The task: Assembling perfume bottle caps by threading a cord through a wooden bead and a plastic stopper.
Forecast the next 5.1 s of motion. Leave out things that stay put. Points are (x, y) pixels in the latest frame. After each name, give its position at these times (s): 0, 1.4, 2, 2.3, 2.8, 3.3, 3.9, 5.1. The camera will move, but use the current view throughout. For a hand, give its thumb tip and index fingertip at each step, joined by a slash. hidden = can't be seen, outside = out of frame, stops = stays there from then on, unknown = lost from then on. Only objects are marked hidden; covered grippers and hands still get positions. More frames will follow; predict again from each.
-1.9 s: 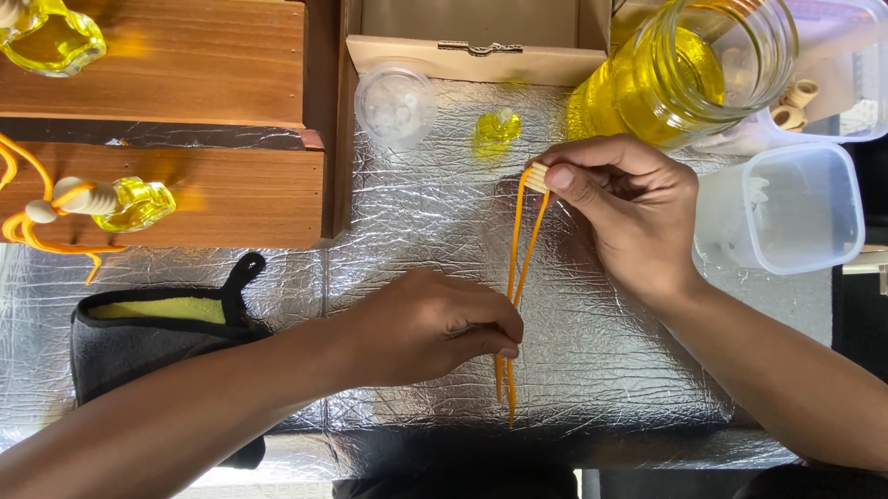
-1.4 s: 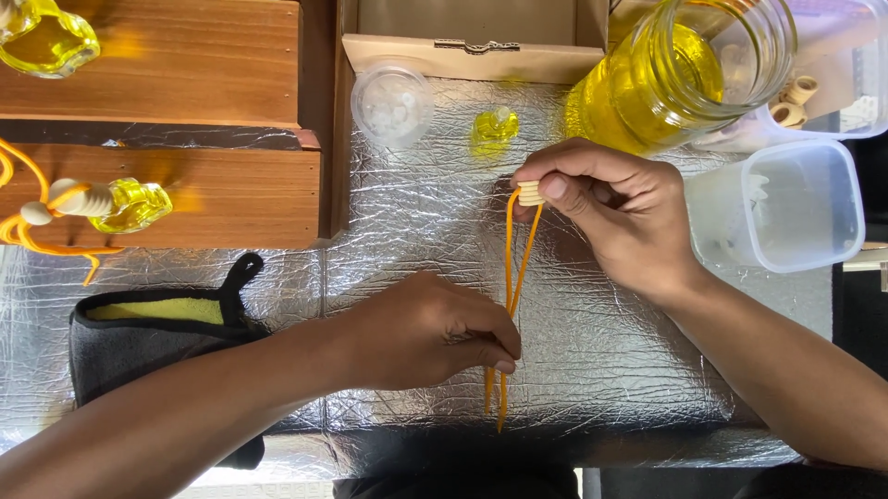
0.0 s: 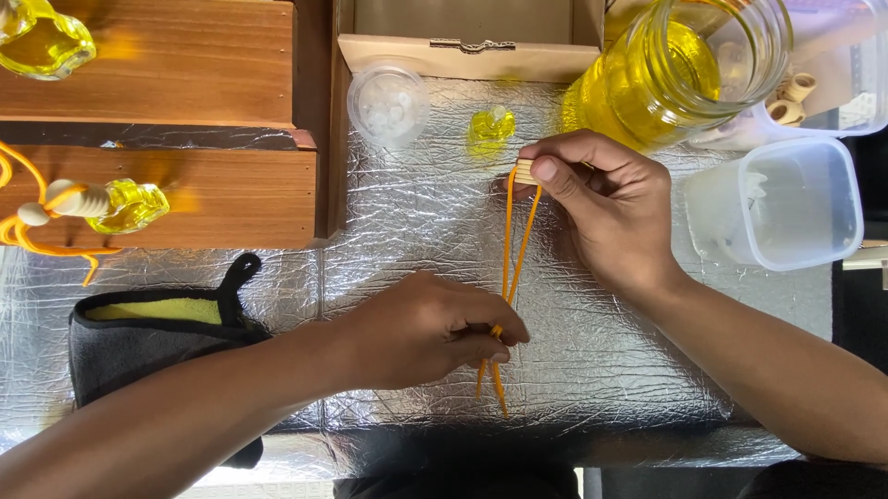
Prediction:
orange cord: (509, 284) (520, 303) (513, 323) (494, 317) (506, 278) (509, 274) (513, 275) (516, 305)
ribbed wooden bottle cap: (526, 172) (493, 232) (493, 278) (502, 241) (519, 184) (529, 165) (531, 162) (492, 239)
left hand: (507, 354)/(523, 341) (476, 238)/(476, 245) (487, 276)/(475, 256) (490, 269)/(478, 253) (505, 308)/(528, 297) (513, 339)/(516, 332) (507, 350)/(515, 345) (477, 245)/(479, 242)
right hand: (537, 164)/(533, 153) (503, 234)/(495, 219) (506, 282)/(511, 259) (512, 250)/(516, 231) (529, 180)/(533, 168) (542, 161)/(546, 147) (544, 162)/(547, 146) (500, 247)/(500, 226)

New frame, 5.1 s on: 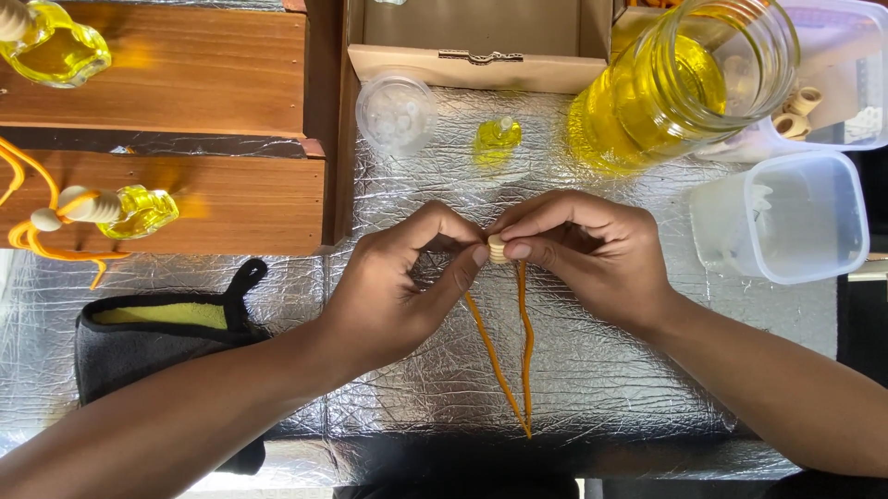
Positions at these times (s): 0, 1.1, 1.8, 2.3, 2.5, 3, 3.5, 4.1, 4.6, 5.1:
orange cord: (522, 316) (490, 308) (511, 296) (508, 314) (478, 284) (482, 249) (507, 279) (501, 304) (493, 293) (497, 296)
ribbed wooden bottle cap: (498, 249) (530, 209) (532, 182) (507, 209) (496, 227) (495, 229) (495, 231) stops
left hand: (483, 255)/(485, 253) (502, 296)/(505, 288) (512, 389)/(521, 387) (513, 388)/(532, 384) (491, 314)/(508, 304) (484, 258)/(501, 244) (506, 312)/(531, 304) (504, 285)/(504, 275) (493, 275)/(499, 260) (502, 285)/(506, 265)
right hand: (505, 257)/(506, 236) (544, 207)/(547, 194) (541, 182)/(548, 171) (513, 217)/(517, 209) (504, 237)/(502, 228) (505, 298)/(506, 279) (515, 298)/(518, 219) (499, 296)/(496, 290) (505, 289)/(507, 267) (508, 293)/(509, 276)

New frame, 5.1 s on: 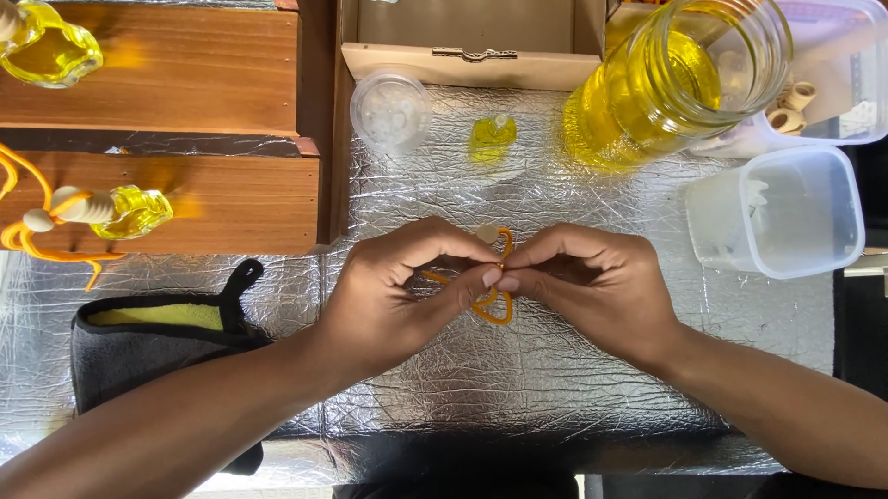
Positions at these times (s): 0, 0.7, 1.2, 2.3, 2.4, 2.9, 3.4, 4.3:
orange cord: (493, 294) (487, 292) (485, 287) (477, 286) (476, 286) (477, 286) (475, 293) (496, 271)
left hand: (496, 283)/(501, 263) (491, 283)/(502, 268) (490, 281)/(500, 260) (480, 276)/(445, 240) (486, 275)/(448, 244) (483, 278)/(452, 248) (484, 290)/(476, 271) (499, 297)/(507, 280)
right hand: (503, 290)/(505, 273) (513, 289)/(508, 262) (509, 283)/(507, 256) (511, 275)/(508, 237) (513, 278)/(505, 249) (508, 284)/(499, 253) (508, 287)/(506, 275) (519, 272)/(519, 263)

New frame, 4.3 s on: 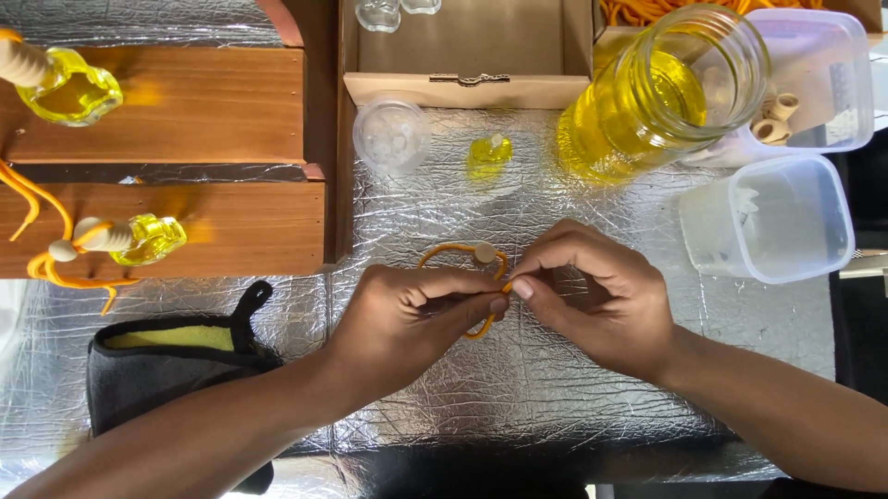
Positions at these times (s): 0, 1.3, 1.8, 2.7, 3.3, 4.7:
orange cord: (497, 287) (440, 274) (435, 280) (478, 270) (479, 281) (494, 275)
ribbed wooden bottle cap: (484, 254) (459, 273) (453, 279) (508, 250) (484, 236) (483, 240)
small round wooden bead: hidden hidden hidden (540, 248) (506, 261) (520, 248)
left hand: (500, 312)/(507, 295) (478, 334)/(459, 353) (470, 345)/(459, 368) (487, 252)/(497, 248) (491, 263)/(504, 259) (503, 282)/(504, 287)
right hand: (519, 288)/(518, 279) (810, 74)/(786, 80) (771, 95)/(768, 120) (543, 265)/(546, 233) (514, 277)/(513, 238) (528, 269)/(520, 244)

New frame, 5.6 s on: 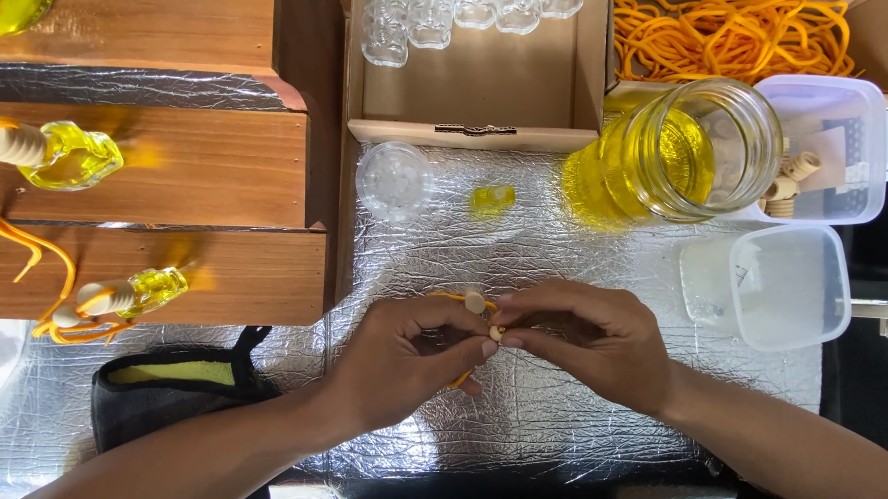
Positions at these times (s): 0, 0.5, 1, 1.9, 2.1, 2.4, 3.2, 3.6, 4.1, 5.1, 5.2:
orange cord: (479, 344) (478, 349) (478, 354) (516, 318) (517, 321) (523, 319) (524, 320) (523, 310) (524, 312) (553, 294) (554, 294)
ribbed wooden bottle cap: (475, 302) (475, 303) (475, 304) (468, 305) (466, 306) (466, 312) hidden hidden (463, 384) (490, 339) (485, 332)
left hand: (494, 346)/(504, 341) (491, 347)/(503, 335) (493, 351)/(507, 343) (495, 356)/(510, 335) (492, 358)/(507, 327) (495, 362)/(507, 354) (499, 361)/(512, 359) (501, 355)/(496, 378) (496, 357)/(508, 357) (494, 352)/(504, 319) (487, 348)/(492, 295)
right hand: (514, 348)/(501, 304) (511, 351)/(498, 326) (513, 350)/(504, 330) (519, 344)/(499, 316) (515, 349)/(497, 312) (526, 328)/(514, 320) (511, 347)/(505, 332) (543, 294)/(529, 294) (536, 305)/(525, 301) (531, 320)/(521, 309) (529, 322)/(519, 310)

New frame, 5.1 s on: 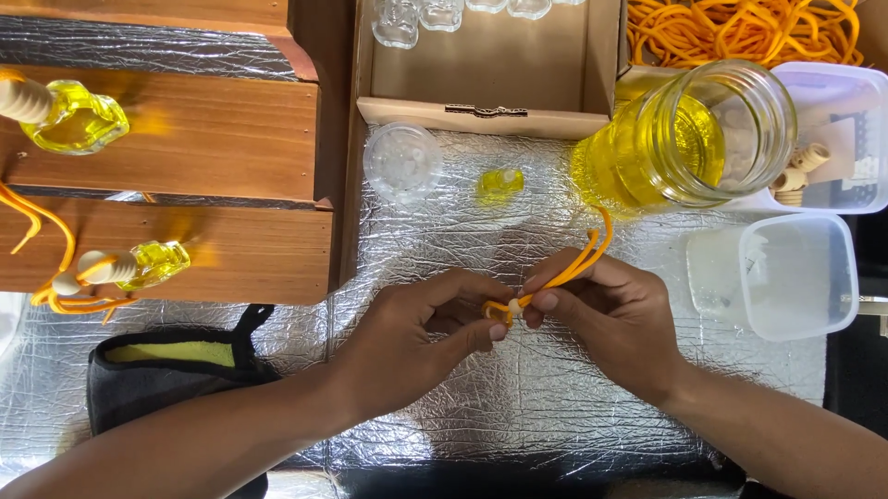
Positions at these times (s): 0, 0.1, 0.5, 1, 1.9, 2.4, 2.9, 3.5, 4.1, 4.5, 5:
orange cord: (562, 274) (562, 275) (566, 267) (569, 267) (562, 274) (558, 285) (556, 300) (555, 289) (559, 282) (561, 283) (562, 296)
ribbed wooden bottle cap: (497, 319) (492, 314) (495, 314) (498, 336) (497, 331) (497, 328) (494, 345) (492, 336) (490, 326) (490, 308) (492, 320)
small round wooden bead: (515, 305) (515, 307) (522, 296) (529, 297) (518, 310) (512, 317) (506, 334) (508, 324) (509, 314) (516, 308) (515, 317)
left hand: (501, 331)/(512, 300) (493, 330)/(499, 277) (502, 347)/(505, 290) (496, 353)/(512, 280) (508, 336)/(512, 333) (508, 356)/(500, 310) (503, 370)/(501, 327) (504, 340)/(509, 339) (509, 356)/(511, 302) (495, 332)/(493, 283) (491, 338)/(481, 288)
right hand: (539, 301)/(529, 291) (537, 303)/(526, 291) (544, 287)/(537, 278) (548, 283)/(543, 277) (544, 294)/(535, 287) (526, 314)/(515, 305) (520, 326)/(511, 321) (518, 323)/(515, 317) (525, 306)/(518, 304) (516, 332)/(511, 280) (510, 357)/(495, 309)

